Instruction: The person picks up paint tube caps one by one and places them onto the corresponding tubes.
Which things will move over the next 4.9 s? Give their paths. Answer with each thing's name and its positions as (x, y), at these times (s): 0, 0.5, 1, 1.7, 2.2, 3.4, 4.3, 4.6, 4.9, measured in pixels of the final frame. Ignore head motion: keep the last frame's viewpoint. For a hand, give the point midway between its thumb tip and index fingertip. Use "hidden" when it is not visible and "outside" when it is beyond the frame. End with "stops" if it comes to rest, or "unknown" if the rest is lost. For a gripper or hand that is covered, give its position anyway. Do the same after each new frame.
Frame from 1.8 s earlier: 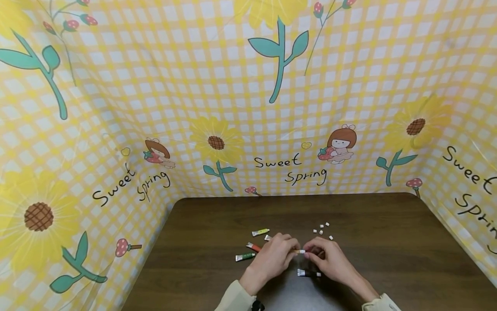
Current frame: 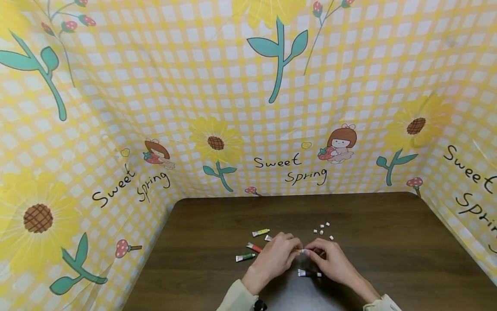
ochre paint tube: (299, 251) (299, 250) (299, 250) (300, 251) (301, 251) (304, 252) (307, 255) stops
small white cap: (304, 251) (304, 250) (304, 250) (305, 251) (306, 251) (310, 252) (315, 255) stops
left hand: (292, 250) (292, 249) (292, 249) (293, 249) (294, 250) (297, 251) (300, 254) stops
right hand: (295, 250) (296, 250) (296, 251) (296, 250) (297, 250) (303, 248) (314, 243) (316, 241) (318, 240)

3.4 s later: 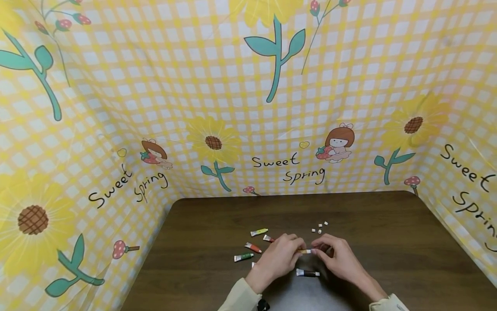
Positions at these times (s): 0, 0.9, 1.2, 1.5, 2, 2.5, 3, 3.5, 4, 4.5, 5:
ochre paint tube: (302, 251) (306, 254) (306, 256) (307, 258) stops
small white cap: (308, 251) (313, 255) (313, 256) (313, 258) (314, 260) stops
left hand: (295, 250) (298, 253) (299, 255) (299, 256) (301, 258) (301, 259) (301, 259) (300, 260) (299, 259) (292, 256) (285, 255)
right hand: (301, 247) (312, 242) (314, 241) (316, 239) stops

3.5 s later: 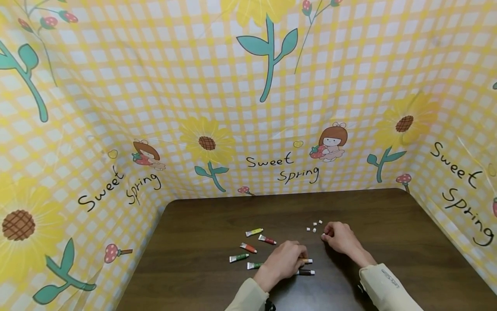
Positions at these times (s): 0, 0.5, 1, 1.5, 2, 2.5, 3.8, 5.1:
green paint tube: (255, 266) (255, 266) (255, 266) hidden hidden hidden (261, 264) (264, 262)
small white cap: (323, 235) (323, 235) (323, 236) (324, 237) (324, 237) (325, 238) (320, 244) (314, 248)
left hand: (296, 259) (294, 258) (287, 255) (280, 255) (270, 255) (263, 259) (254, 265) (256, 262)
right hand: (314, 234) (313, 235) (314, 235) (314, 236) (313, 237) (313, 238) (309, 242) (303, 246)

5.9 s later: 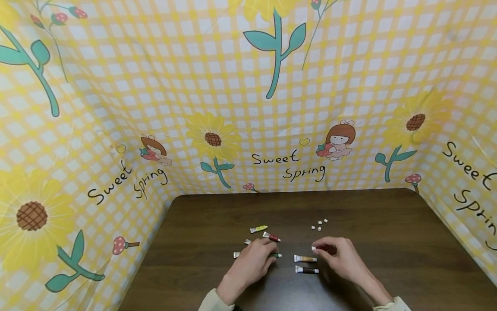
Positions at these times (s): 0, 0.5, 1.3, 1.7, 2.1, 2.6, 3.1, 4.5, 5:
green paint tube: (276, 256) (279, 254) (282, 253) (286, 253) (288, 254) stops
small white cap: (314, 249) (310, 250) (303, 252) (301, 253) (300, 254) stops
left hand: (268, 254) (271, 253) (276, 252) (279, 252) (281, 252) (283, 254) stops
right hand: (303, 247) (299, 249) (292, 250) (291, 252) stops

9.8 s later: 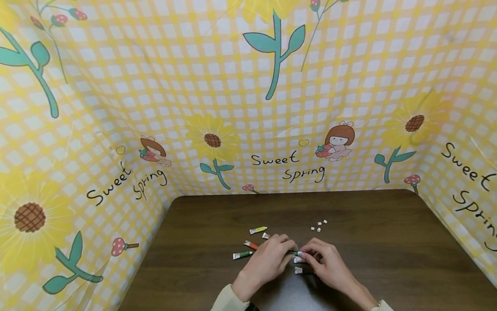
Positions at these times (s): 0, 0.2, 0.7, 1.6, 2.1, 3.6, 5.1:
green paint tube: (294, 253) (294, 253) (296, 252) (300, 250) (303, 249) (306, 252) (303, 253)
small white cap: (300, 253) (300, 253) (302, 252) (307, 250) (309, 249) (311, 252) (311, 253)
left hand: (287, 252) (287, 252) (290, 252) (293, 249) (296, 248) (297, 250) (290, 245)
right hand: (290, 253) (290, 253) (293, 252) (304, 243) (307, 238) (310, 229) (302, 229)

